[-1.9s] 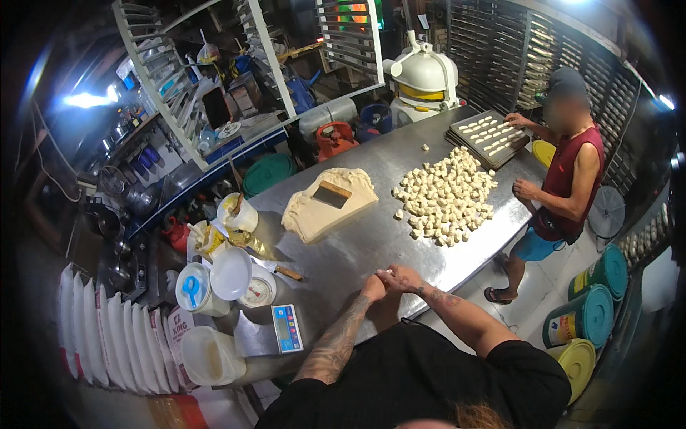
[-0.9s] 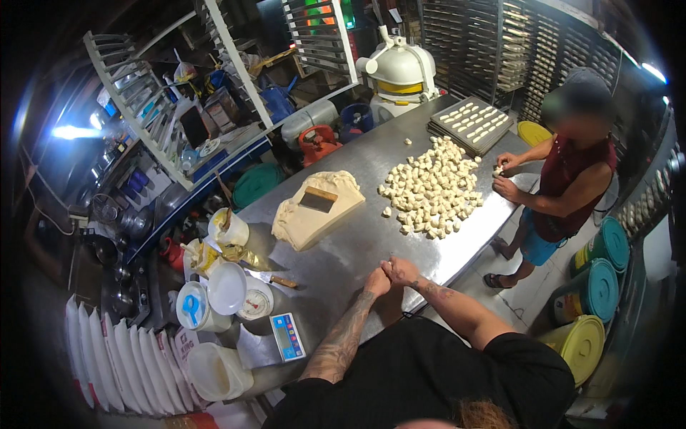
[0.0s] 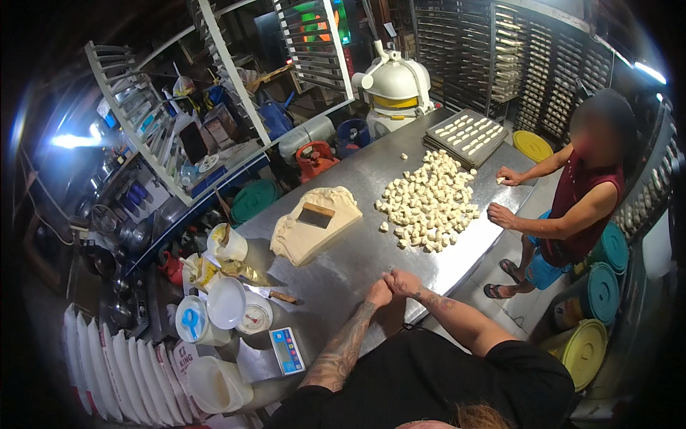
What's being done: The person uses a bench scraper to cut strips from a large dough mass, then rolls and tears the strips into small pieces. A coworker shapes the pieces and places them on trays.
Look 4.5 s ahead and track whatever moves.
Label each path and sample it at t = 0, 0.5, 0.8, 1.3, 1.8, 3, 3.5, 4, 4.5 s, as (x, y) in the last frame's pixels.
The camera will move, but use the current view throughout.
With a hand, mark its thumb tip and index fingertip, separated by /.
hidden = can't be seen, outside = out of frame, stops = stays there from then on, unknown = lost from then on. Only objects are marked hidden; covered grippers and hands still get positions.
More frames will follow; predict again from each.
short dough strip: (387, 278) (385, 273) (388, 276) (385, 266) (396, 272) (374, 281) (377, 292) (391, 254) hidden
left hand: (389, 291)/(387, 288) (390, 274)/(385, 269) (391, 282)/(389, 280) (390, 266)/(385, 266) (397, 282)/(394, 283) (381, 282)/(378, 286) (374, 291)/(381, 292) (342, 305)/(344, 305) (309, 256)/(294, 264)
right hand: (385, 277)/(391, 280) (408, 233)/(405, 224) (386, 274)/(393, 274) (412, 225)/(405, 218) (391, 272)/(398, 274) (387, 292)/(387, 293) (380, 296)/(376, 284) (384, 252)/(380, 245) (315, 219)/(319, 211)

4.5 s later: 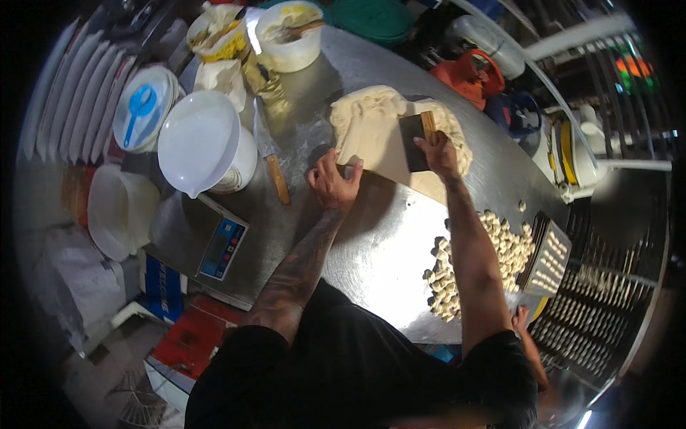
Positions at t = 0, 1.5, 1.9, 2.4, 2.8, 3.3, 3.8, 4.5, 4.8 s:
bench scraper with wooden handle: (419, 140) (447, 132) stops
long dough strip: hidden (393, 173) (350, 263) (338, 275) (354, 256) (347, 266) (338, 278) (334, 270) (328, 260)
left hand: (359, 164)/(334, 150) (362, 169)/(353, 159) (302, 259)/(294, 239) (313, 274)/(312, 251) (340, 225)/(343, 200) (386, 268)/(393, 248) (379, 309)/(391, 295) (381, 302)/(377, 293) (385, 294)/(390, 283)
right hand: (415, 141)/(427, 135) (419, 186)/(437, 186) (380, 289)/(400, 276) (348, 301)/(365, 290) (385, 258)/(410, 249) (392, 273)/(415, 262) (394, 316)/(398, 308) (381, 317)/(379, 313) (397, 316)/(407, 308)

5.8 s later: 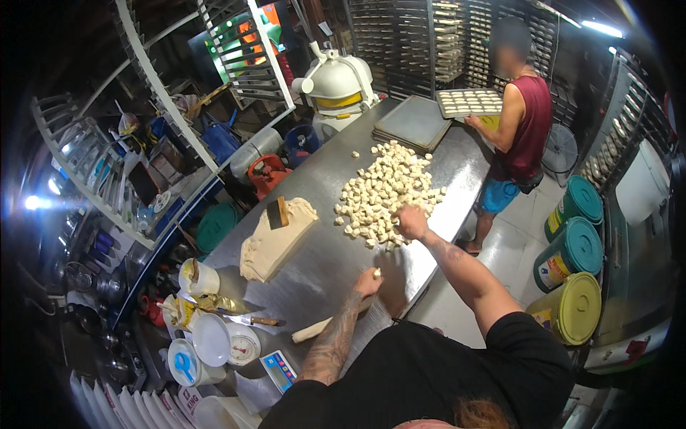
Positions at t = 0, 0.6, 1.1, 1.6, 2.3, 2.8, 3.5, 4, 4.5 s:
left hand: (384, 276)/(379, 270) (383, 277)/(375, 280) (375, 287)/(375, 279) (373, 269)/(367, 273) (376, 287)/(372, 286) (369, 278)/(367, 270) (365, 274)/(360, 274) (368, 294)/(365, 291) (361, 285)/(355, 274)
right hand: (394, 227)/(393, 220) (385, 286)/(383, 285) (374, 285)/(379, 283) (391, 247)/(385, 240) (370, 281)/(376, 282) (366, 263)/(373, 259) (372, 220)/(367, 212) (361, 280)/(367, 279) (352, 263)/(348, 255)

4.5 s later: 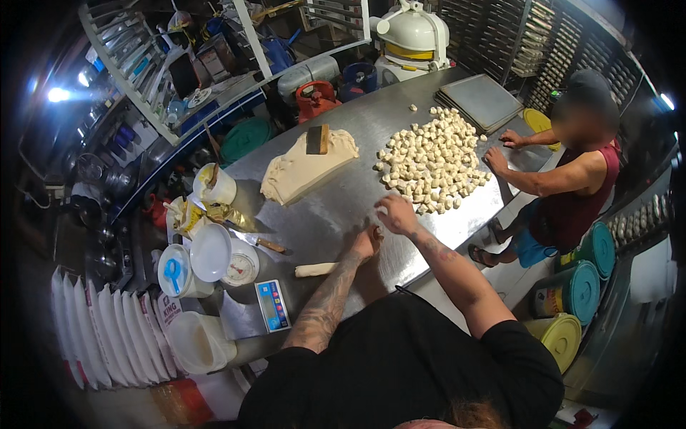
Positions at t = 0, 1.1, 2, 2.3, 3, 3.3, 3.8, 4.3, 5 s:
left hand: (380, 238)/(377, 225) (377, 249)/(375, 236) (375, 247)/(373, 241) (380, 243)/(373, 243) (375, 249)/(372, 248) (377, 233)/(372, 235) (367, 253)/(366, 245) (371, 238)/(368, 237) (365, 244)/(359, 245)
right hand: (381, 212)/(379, 204) (379, 239)/(385, 245) (374, 241)/(380, 240) (371, 246)/(376, 251) (370, 238)/(378, 237) (382, 239)/(374, 230) (368, 244)/(375, 245) (376, 235)/(376, 223) (366, 258)/(361, 257)

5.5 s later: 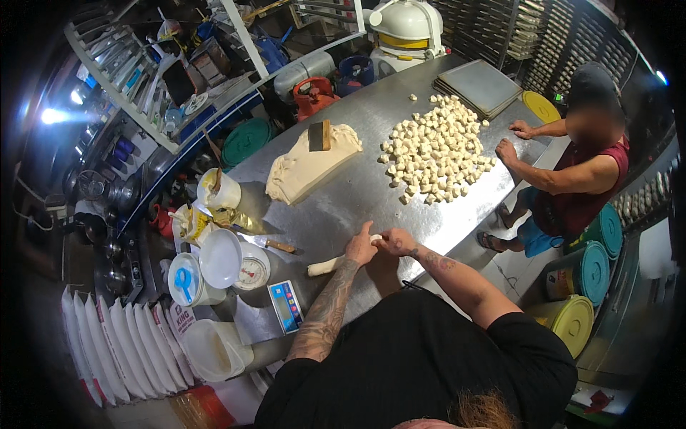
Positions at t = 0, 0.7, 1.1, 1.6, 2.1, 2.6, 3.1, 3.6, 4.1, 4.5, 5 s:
long dough strip: (339, 262) (337, 259) (337, 260) (336, 258) (353, 255) (342, 257) (359, 253) (346, 256) (352, 255) (357, 253) (362, 250)
left hand: (372, 241)/(370, 232) (381, 226)/(374, 222) (378, 241)/(376, 239) (400, 221)/(390, 224) (393, 236)/(391, 234) (396, 225)/(388, 217) (396, 237)/(393, 237) (397, 227)/(391, 220) (395, 236)/(389, 235) (402, 225)/(396, 218) (399, 235)/(394, 234)
right hand: (374, 241)/(381, 240) (386, 198)/(380, 192) (374, 228)/(380, 233) (453, 161)/(445, 152) (390, 222)/(396, 224) (418, 156)/(411, 147) (393, 230)/(400, 230) (406, 193)/(405, 187) (388, 239)/(392, 238) (401, 188)/(402, 178) (394, 233)/(400, 236)

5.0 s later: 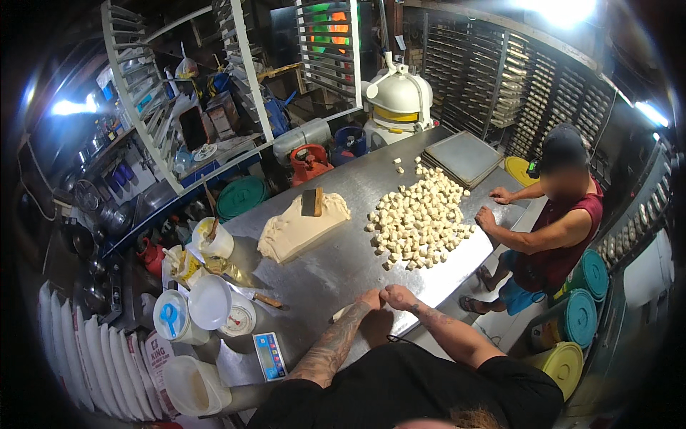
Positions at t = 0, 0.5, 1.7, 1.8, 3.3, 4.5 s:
long dough strip: (345, 311) (345, 312) (349, 316) (349, 315) (376, 293) (380, 295)
right hand: (377, 296)/(382, 299) (381, 287)/(389, 285) (374, 293)/(383, 298) (373, 297)/(382, 297) (374, 300)/(386, 303) (378, 294)/(384, 298)

